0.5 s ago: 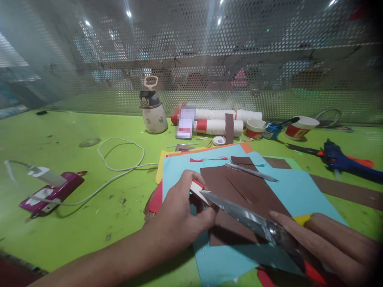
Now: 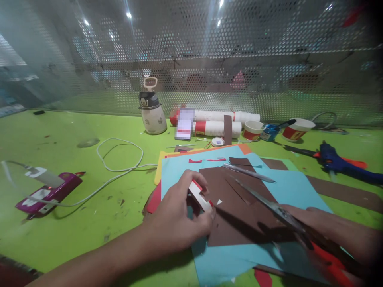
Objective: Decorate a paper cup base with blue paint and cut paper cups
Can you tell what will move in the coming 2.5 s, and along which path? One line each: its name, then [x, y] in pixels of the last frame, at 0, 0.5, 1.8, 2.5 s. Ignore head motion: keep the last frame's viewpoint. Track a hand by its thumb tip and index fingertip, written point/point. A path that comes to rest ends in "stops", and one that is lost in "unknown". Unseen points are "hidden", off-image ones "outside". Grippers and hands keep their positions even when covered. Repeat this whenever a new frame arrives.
red and white paper cup base: [200, 196] [203, 193] [219, 209] [247, 218]
large red and yellow handled scissors: hidden hidden [298, 203] [277, 213]
left hand: [213, 212]/[207, 192] [224, 208]/[209, 191] [230, 233]/[233, 188] [255, 259]/[253, 197]

